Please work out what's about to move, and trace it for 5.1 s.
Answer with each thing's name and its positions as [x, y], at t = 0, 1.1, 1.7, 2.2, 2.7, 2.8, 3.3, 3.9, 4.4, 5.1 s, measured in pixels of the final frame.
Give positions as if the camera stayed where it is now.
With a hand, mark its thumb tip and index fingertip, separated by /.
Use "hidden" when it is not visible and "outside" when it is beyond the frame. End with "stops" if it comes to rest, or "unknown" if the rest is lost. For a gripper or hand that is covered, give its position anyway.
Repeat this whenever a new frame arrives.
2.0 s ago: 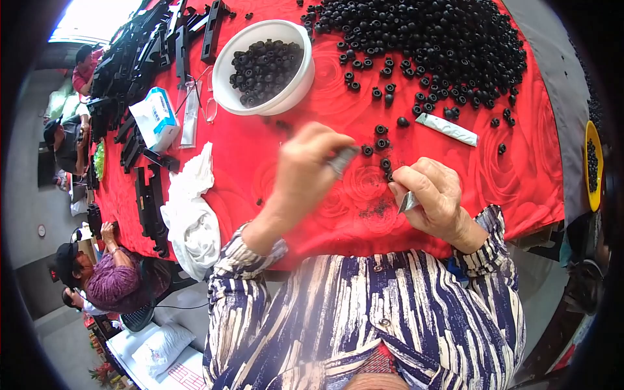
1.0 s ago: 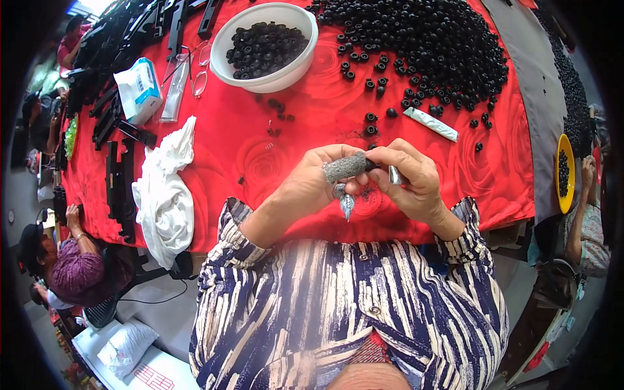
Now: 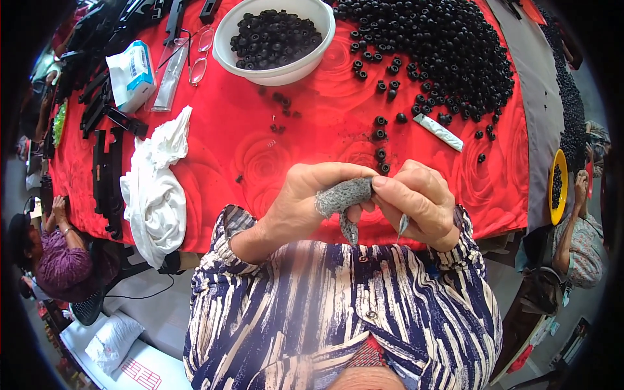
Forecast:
metal trimming blade: [403, 224] [381, 174] [379, 174] [378, 172] [377, 178] [394, 172] [389, 211] [394, 218] [404, 192] [382, 170]
small black plastic cap: [372, 185] [372, 183] [369, 183] [370, 180] [364, 171] [364, 172] [368, 179] [372, 183] stops
left hand: [358, 190]/[375, 176] [359, 190]/[374, 173] [356, 183]/[369, 172] [356, 184]/[370, 171] [352, 174]/[365, 165] [351, 174]/[365, 167] [354, 181]/[365, 178] [358, 187]/[371, 178] [359, 184]/[374, 177] [357, 179]/[373, 169]
right hand: [375, 199]/[376, 178] [388, 182]/[378, 163] [384, 187]/[374, 162] [385, 179]/[378, 154] [383, 185]/[378, 158] [382, 185]/[382, 155] [369, 192]/[378, 175] [378, 201]/[384, 175] [384, 201]/[394, 176] [385, 178]/[382, 162]

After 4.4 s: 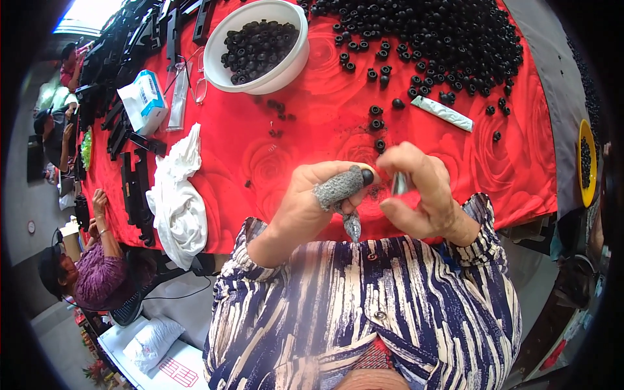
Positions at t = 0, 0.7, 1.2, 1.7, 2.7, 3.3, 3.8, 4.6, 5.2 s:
metal trimming blade: [400, 183] [379, 162] [377, 165] [381, 183] [424, 180] [430, 171] [399, 191] [404, 207] [398, 218]
small black plastic cap: [376, 125] [376, 125] [376, 125] [376, 125] [376, 125] [383, 128] [377, 179] [372, 180] [370, 176]
left hand: [352, 179]/[370, 169] [350, 174]/[369, 161] [350, 171]/[370, 162] [355, 175]/[369, 178] [314, 90]/[319, 74] [382, 130]/[384, 121] [367, 175]/[374, 175] [358, 180]/[377, 178] [354, 173]/[371, 166]
right hand: [382, 194]/[383, 167] [383, 169]/[378, 154] [380, 175]/[374, 158] [375, 188]/[371, 160] [394, 160]/[406, 153] [401, 153]/[412, 142] [375, 187]/[373, 165] [374, 190]/[372, 168] [377, 194]/[378, 177]

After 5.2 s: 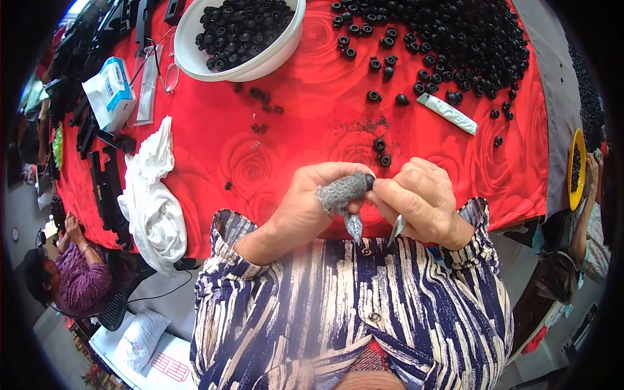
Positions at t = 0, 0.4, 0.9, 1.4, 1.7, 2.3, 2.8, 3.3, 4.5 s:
metal trimming blade: [397, 228] [378, 168] [374, 168] [352, 209] [389, 175] [385, 211] [434, 167] [442, 167] [402, 184]
small black plastic cap: [369, 181] [362, 177] [362, 178] [350, 158] [358, 171] [360, 169] hidden hidden hidden
small black plastic cap: [379, 144] [379, 144] [379, 144] [379, 144] [379, 144] [379, 144] [379, 144] hidden [374, 170]
left hand: [351, 178]/[368, 168] [339, 177]/[362, 162] [341, 178]/[363, 164] [339, 161]/[357, 157] [347, 171]/[363, 172] [345, 163]/[361, 165] [233, 34]/[223, 10] [368, 150]/[383, 133] [359, 161]/[373, 164]
right hand: [374, 200]/[378, 185] [386, 177]/[377, 158] [380, 175]/[376, 159] [367, 200]/[364, 184] [375, 182]/[374, 153] [369, 189]/[376, 182] [408, 143]/[424, 139] [422, 139]/[435, 139] [375, 183]/[381, 160]

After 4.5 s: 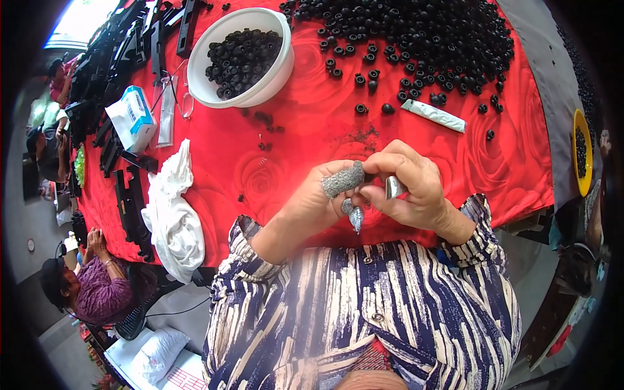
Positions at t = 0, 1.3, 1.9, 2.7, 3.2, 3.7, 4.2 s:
metal trimming blade: [393, 187] [410, 209] [408, 227] [373, 176] stops
small black plastic cap: [368, 176] [373, 189] [371, 196] [366, 191] stops
left hand: [352, 170]/[367, 171] [354, 190]/[370, 183] [358, 197]/[374, 187] [351, 191]/[363, 176] [349, 192]/[363, 177] stops
right hand: [369, 189]/[370, 166] [369, 201]/[368, 178] [368, 208]/[373, 188] [380, 185]/[366, 164] [378, 187]/[369, 172] stops

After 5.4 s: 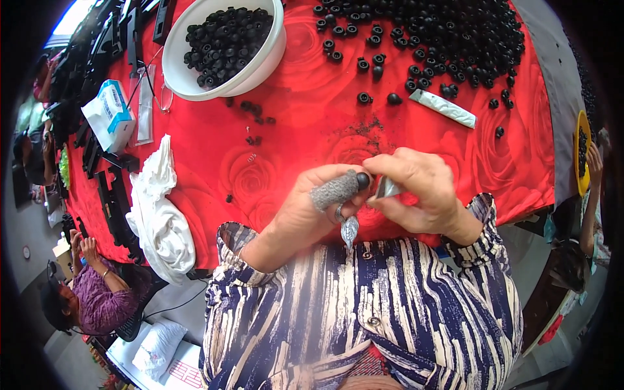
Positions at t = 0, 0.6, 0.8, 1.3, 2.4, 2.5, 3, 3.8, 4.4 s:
metal trimming blade: [386, 187] [395, 222] [396, 231] [378, 170] [374, 174] [372, 174] [388, 179] [413, 204] [435, 184]
left hand: [340, 177]/[361, 172] [347, 188]/[369, 177] [350, 194]/[363, 172] [352, 198]/[362, 177] [352, 197]/[361, 174] [351, 195]/[360, 173] [342, 179]/[356, 163] [198, 47]/[187, 28] [351, 172]/[372, 158]
right hand: [375, 194]/[368, 161] [376, 198]/[371, 178] [375, 204]/[377, 190] [385, 179]/[376, 157] [381, 182]/[375, 163] [379, 182]/[375, 164] [381, 192]/[374, 161] [386, 181]/[397, 177] [410, 155]/[420, 149]

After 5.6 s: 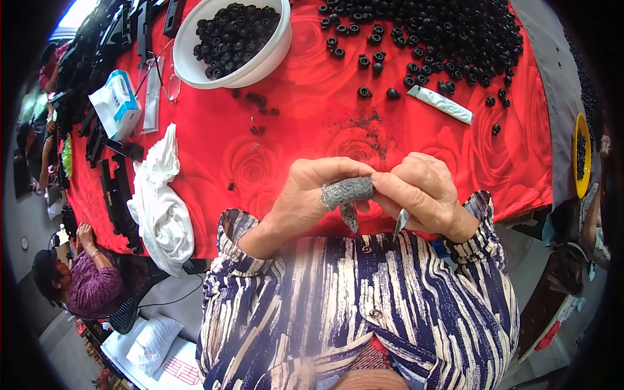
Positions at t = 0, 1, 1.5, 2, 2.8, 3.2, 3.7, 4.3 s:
metal trimming blade: [402, 220] [380, 167] [378, 169] [377, 168] [386, 169] [394, 209] [377, 163] [376, 165]
small black plastic cap: [373, 185] [365, 179] [364, 178] [364, 178] [361, 170] [367, 176] stops
left hand: [362, 189]/[372, 175] [361, 191]/[368, 170] [359, 190]/[367, 170] [357, 187]/[367, 169] [348, 171]/[364, 164] [353, 176]/[372, 175] [348, 175]/[368, 164] [347, 174]/[365, 164]
right hand: [376, 192]/[377, 177] [384, 176]/[378, 154] [382, 176]/[377, 155] [380, 175]/[375, 155] [380, 179]/[374, 152] [375, 192]/[375, 174] [384, 171]/[375, 154] [381, 173]/[376, 157]

